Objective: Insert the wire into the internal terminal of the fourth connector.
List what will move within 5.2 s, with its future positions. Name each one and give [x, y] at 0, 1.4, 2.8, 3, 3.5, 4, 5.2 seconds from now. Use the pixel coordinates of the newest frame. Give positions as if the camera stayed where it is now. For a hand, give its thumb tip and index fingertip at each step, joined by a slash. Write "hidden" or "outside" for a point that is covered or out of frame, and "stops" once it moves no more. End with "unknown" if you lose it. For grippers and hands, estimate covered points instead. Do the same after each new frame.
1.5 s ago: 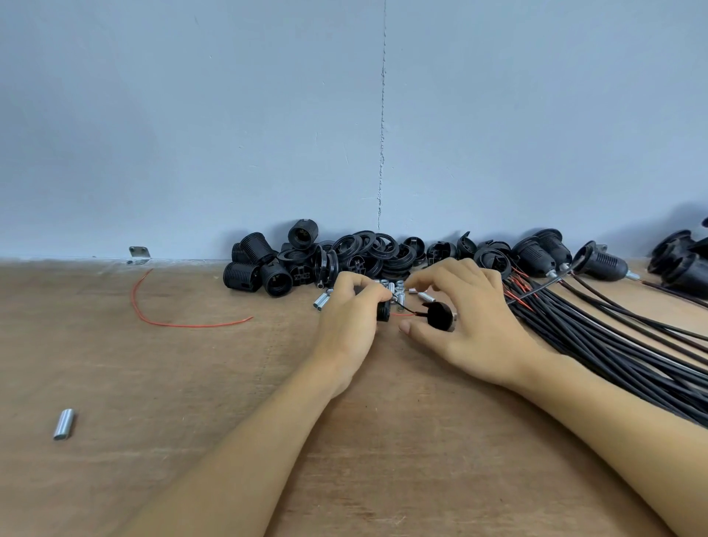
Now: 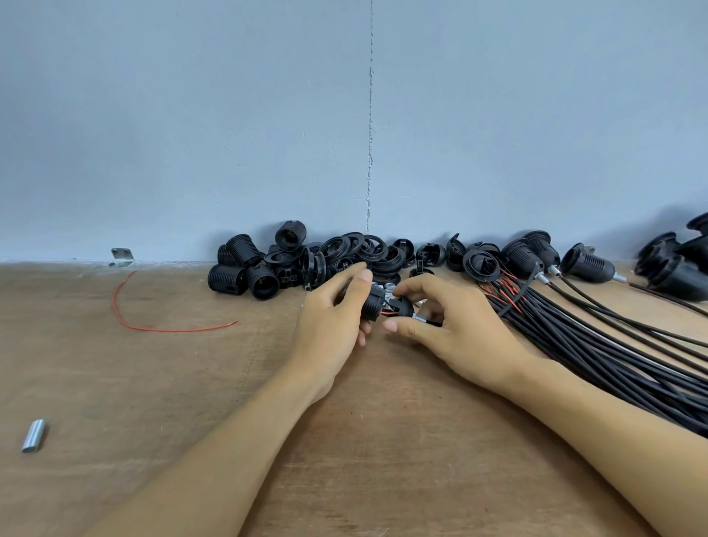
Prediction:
black threaded socket housing: [372, 302] [377, 305] [380, 308] [379, 306] [388, 295] [397, 315] [399, 313]
black socket cap with cable: [402, 308] [402, 314] [404, 317] [403, 314] [415, 299] [419, 318] [419, 313]
left hand: [367, 270]/[374, 263] [418, 310]/[389, 303] [421, 315]/[392, 310] [422, 312]/[394, 303] [367, 288]/[383, 285] [390, 328]/[381, 335] [387, 317]/[380, 323]
right hand: [385, 324]/[392, 293] [400, 334]/[380, 291] [390, 337]/[373, 292] [392, 335]/[375, 287] [404, 295]/[400, 287] [410, 289]/[402, 296] [389, 217]/[387, 231]

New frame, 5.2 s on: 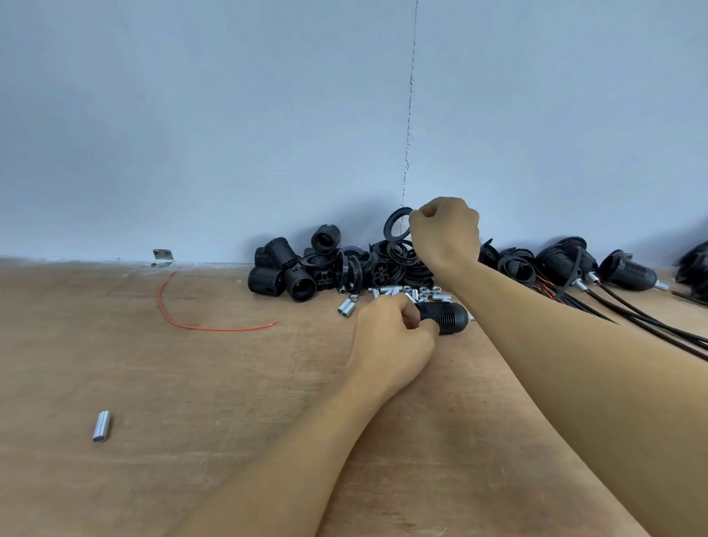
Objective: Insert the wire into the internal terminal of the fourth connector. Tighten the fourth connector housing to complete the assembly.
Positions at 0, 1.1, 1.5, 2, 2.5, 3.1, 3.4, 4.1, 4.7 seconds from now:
black threaded socket housing: [438, 318] [434, 296] [431, 299] [426, 307] [431, 295] [433, 309] [428, 308] [437, 291] [444, 281]
black socket cap with cable: [459, 318] [460, 301] [457, 304] [455, 309] [461, 300] [457, 309] [457, 306] [465, 292] [474, 283]
black plastic shade ring: [399, 225] [393, 291] [412, 293] [407, 304] [414, 286] [414, 298] [415, 305] [424, 289] [432, 278]
left hand: [426, 321]/[420, 327] [372, 283]/[383, 279] [399, 291]/[413, 287] [404, 273]/[426, 292] [408, 283]/[431, 266] [420, 275]/[424, 278] [408, 293]/[411, 272] [420, 278]/[420, 300] [417, 275]/[434, 291]
right hand: [426, 222]/[423, 236] [448, 316]/[445, 279] [443, 321]/[440, 283] [440, 325]/[437, 287] [447, 308]/[442, 293] [445, 307]/[437, 297] [449, 299]/[440, 296] [461, 286]/[450, 277] [466, 283]/[457, 269]

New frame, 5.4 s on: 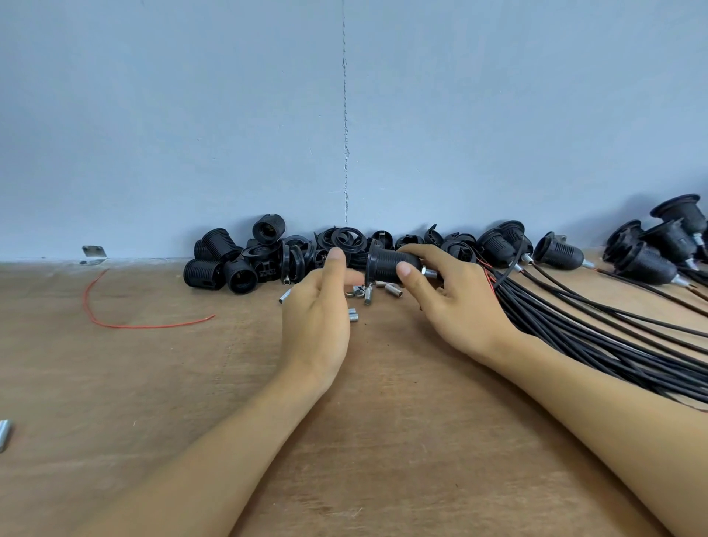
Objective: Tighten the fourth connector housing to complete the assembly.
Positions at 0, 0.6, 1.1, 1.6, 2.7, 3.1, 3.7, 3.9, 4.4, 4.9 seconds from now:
black threaded socket housing: [384, 266] [379, 280] [376, 285] [370, 292] [371, 288] [373, 296] [374, 266] [362, 278] [384, 260] [443, 203]
black socket cap with cable: [413, 265] [406, 278] [403, 283] [397, 288] [398, 284] [398, 290] [398, 269] [387, 274] [407, 262] [465, 208]
black plastic shade ring: [371, 265] [366, 280] [363, 284] [356, 293] [357, 289] [361, 298] [359, 264] [346, 285] [368, 256] [432, 202]
left hand: [333, 248]/[370, 278] [338, 256]/[373, 300] [343, 257]/[363, 303] [341, 265]/[360, 283] [356, 283]/[356, 269] [348, 272]/[351, 270] [370, 270]/[374, 273] [361, 258]/[375, 272] [371, 296]/[373, 263] [361, 290]/[369, 285]
right hand: [402, 266]/[399, 250] [395, 279]/[391, 266] [392, 284]/[388, 269] [387, 294]/[381, 273] [387, 294]/[380, 267] [385, 298]/[379, 274] [391, 288]/[381, 254] [390, 289]/[372, 263] [404, 277]/[390, 245] [471, 223]/[464, 188]

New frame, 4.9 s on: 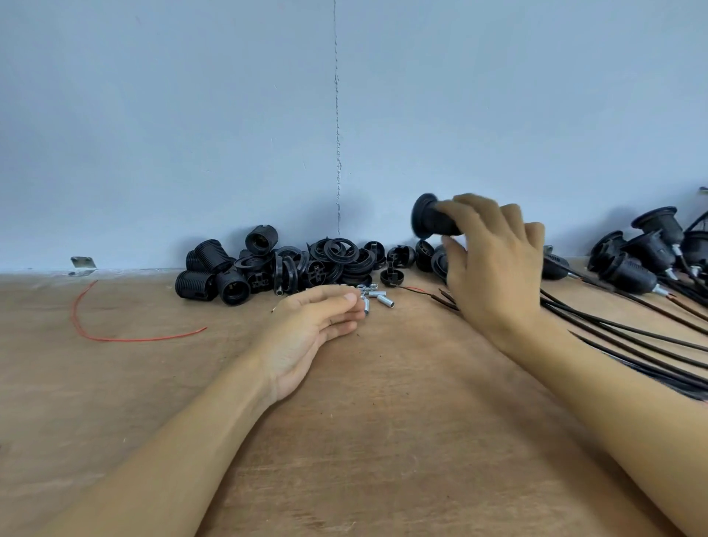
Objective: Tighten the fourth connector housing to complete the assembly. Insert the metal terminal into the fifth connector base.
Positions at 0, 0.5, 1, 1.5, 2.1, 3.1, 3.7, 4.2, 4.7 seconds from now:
black threaded socket housing: [433, 217] [418, 247] [395, 271] [492, 232] [500, 238] [467, 270] stops
black socket cap with cable: [454, 223] [440, 248] [417, 272] [510, 240] [514, 245] [484, 281] stops
black plastic shade ring: [421, 216] [405, 247] [382, 271] [483, 228] [493, 234] [460, 264] stops
left hand: [352, 301]/[360, 296] [348, 288]/[359, 287] [370, 294]/[384, 303] [369, 306]/[381, 309] [372, 308]/[381, 313] [369, 336]/[384, 329] [319, 311]/[320, 294] [323, 310]/[331, 315] [326, 310]/[339, 302]
right hand: [459, 235]/[452, 202] [430, 264]/[424, 232] [409, 286]/[403, 254] [496, 245]/[505, 220] [517, 261]/[516, 227] [398, 300]/[392, 293] [363, 310]/[360, 297] [344, 308]/[343, 300] [350, 309]/[358, 311]

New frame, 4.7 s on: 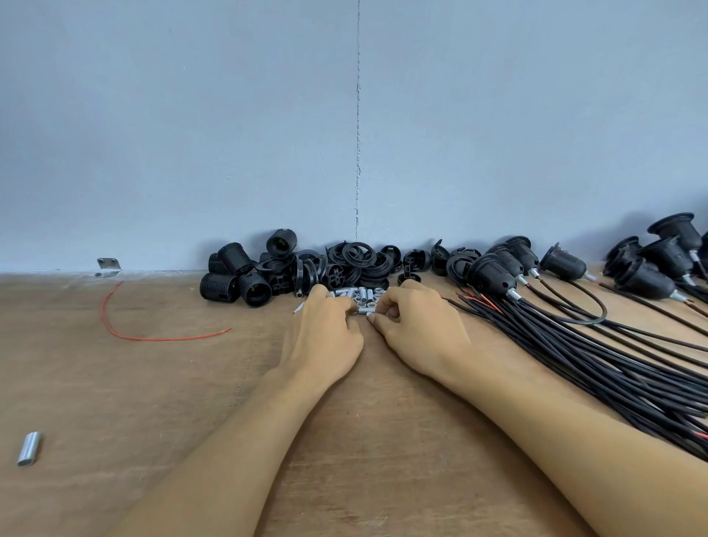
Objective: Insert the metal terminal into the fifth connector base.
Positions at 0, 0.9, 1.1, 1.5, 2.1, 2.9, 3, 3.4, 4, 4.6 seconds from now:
threaded metal tube: [371, 316] [389, 311] [387, 319] [391, 307] [395, 306] stops
left hand: [347, 312]/[358, 305] [375, 299]/[385, 293] [377, 300]/[389, 299] [383, 305]/[386, 302] [392, 315]/[391, 297] [388, 311]/[390, 296] [386, 310]/[387, 295] [385, 311]/[387, 295] [387, 297]/[391, 297] [392, 308]/[393, 293]
right hand: [370, 311]/[377, 314] [393, 319]/[393, 313] [393, 323]/[392, 316] [397, 310]/[395, 307] [401, 292]/[399, 310] [395, 306]/[393, 303] [395, 310]/[393, 301] [397, 308]/[392, 305] [397, 303]/[395, 298] [399, 292]/[398, 325]

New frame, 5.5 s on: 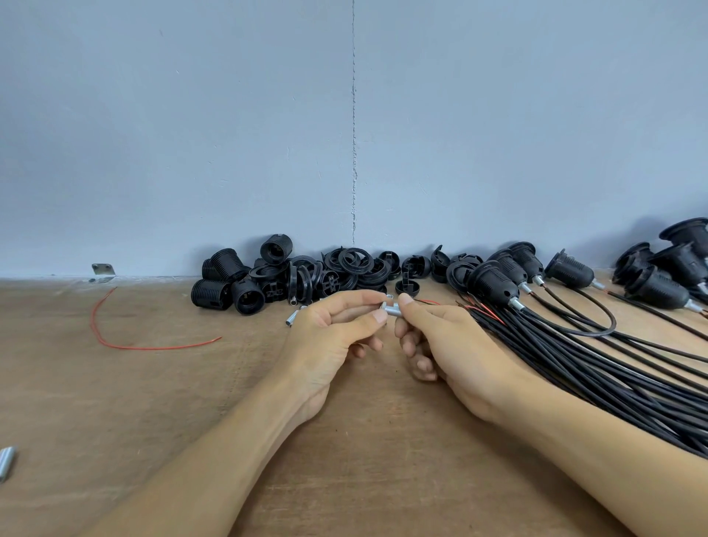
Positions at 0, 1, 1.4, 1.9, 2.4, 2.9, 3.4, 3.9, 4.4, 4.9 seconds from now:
right hand: [398, 293]/[396, 334] [397, 309]/[394, 309] [397, 311]/[394, 306] [392, 300]/[397, 318] [398, 294]/[401, 320] [407, 288]/[402, 322] [405, 291]/[403, 321] [393, 311]/[394, 321] [396, 305]/[393, 315] [404, 293]/[392, 321]

